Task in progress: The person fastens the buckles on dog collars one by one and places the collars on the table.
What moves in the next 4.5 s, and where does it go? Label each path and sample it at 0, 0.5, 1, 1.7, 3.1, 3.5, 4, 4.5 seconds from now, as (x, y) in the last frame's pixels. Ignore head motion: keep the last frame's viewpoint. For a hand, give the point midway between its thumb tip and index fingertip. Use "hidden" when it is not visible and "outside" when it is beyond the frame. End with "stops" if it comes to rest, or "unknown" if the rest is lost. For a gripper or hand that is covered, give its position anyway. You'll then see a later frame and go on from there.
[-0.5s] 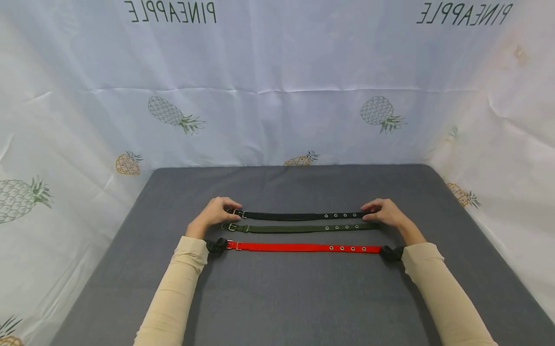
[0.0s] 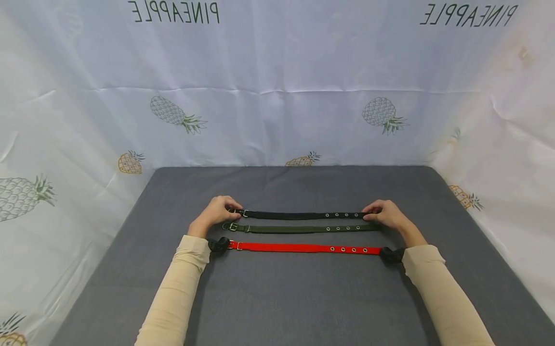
black dog collar: (302, 216) (302, 209) (302, 204) (300, 197) (304, 184) (301, 184) (300, 198) (298, 203)
left hand: (239, 214) (237, 210) (234, 204) (230, 198) (234, 193) (234, 190) (245, 190) (257, 191)
right hand: (366, 218) (368, 212) (369, 208) (373, 200) (375, 189) (366, 186) (353, 185) (340, 186)

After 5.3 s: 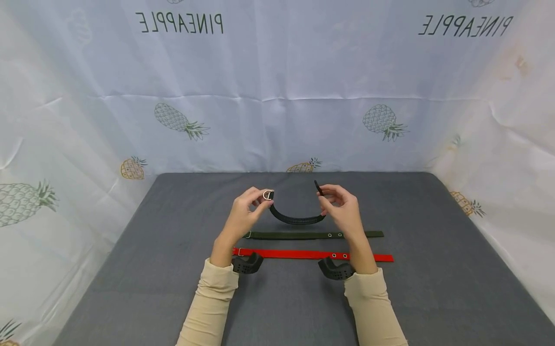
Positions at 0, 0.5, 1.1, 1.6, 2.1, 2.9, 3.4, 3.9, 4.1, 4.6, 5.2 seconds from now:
black dog collar: (296, 221) (295, 228) (306, 247) (306, 241) (304, 237) stops
left hand: (272, 201) (277, 202) (288, 199) (292, 201) (292, 203) (295, 207) (297, 209) (300, 214) (300, 218) (298, 208) (293, 208)
right hand: (319, 194) (311, 200) (312, 203) (312, 204) (310, 207) (310, 209) (307, 205) (303, 203) (299, 208) (303, 205) (304, 206)

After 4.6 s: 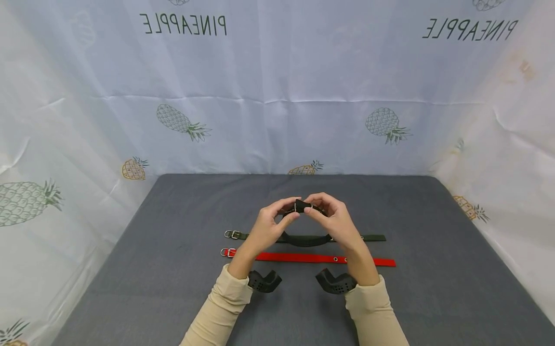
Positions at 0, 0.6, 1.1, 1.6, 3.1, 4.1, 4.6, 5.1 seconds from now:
left hand: (299, 210) (295, 210) (296, 210) (296, 211) (297, 210) (295, 209) (290, 206) (288, 204)

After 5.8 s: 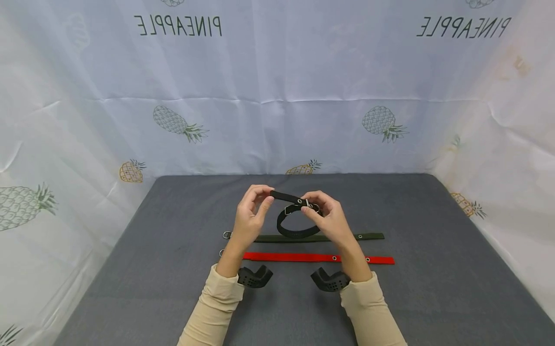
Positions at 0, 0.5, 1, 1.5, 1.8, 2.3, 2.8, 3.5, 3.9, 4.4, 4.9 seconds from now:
left hand: (273, 196) (274, 196) (278, 199) (293, 208) (294, 209) (292, 209) (291, 211) (293, 212) (293, 214) (298, 213) (295, 208)
right hand: (301, 206) (300, 206) (301, 206) (300, 206) (299, 206) (296, 206) (294, 205) (295, 206) (296, 207) (306, 203) (312, 198)

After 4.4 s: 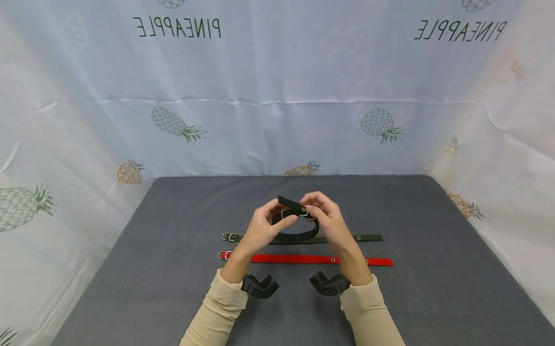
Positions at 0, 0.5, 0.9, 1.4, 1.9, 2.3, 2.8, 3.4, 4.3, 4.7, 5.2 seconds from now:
left hand: (297, 215) (293, 209) (297, 212) (297, 216) (295, 216) (294, 216) (294, 214) (294, 216) (294, 215) (296, 215) (284, 204)
right hand: (305, 205) (311, 199) (305, 201) (306, 209) (304, 213) (303, 214) (302, 215) (302, 207) (304, 215) (303, 216) (311, 216)

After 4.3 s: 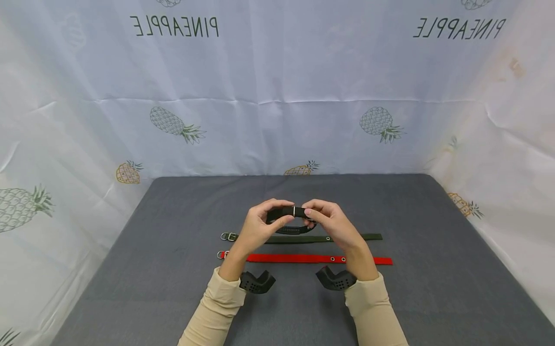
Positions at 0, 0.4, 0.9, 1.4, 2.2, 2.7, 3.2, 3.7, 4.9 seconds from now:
black dog collar: (291, 230) (293, 232) (293, 230) (291, 225) (294, 220) (297, 218) (301, 212) (309, 202) (335, 189)
left hand: (293, 215) (295, 214) (283, 203) (282, 203) (280, 203) (276, 202) (266, 198) (265, 198) (262, 209)
right hand: (303, 214) (302, 215) (310, 216) (308, 213) (309, 209) (316, 207) (319, 202) (323, 202) (345, 201)

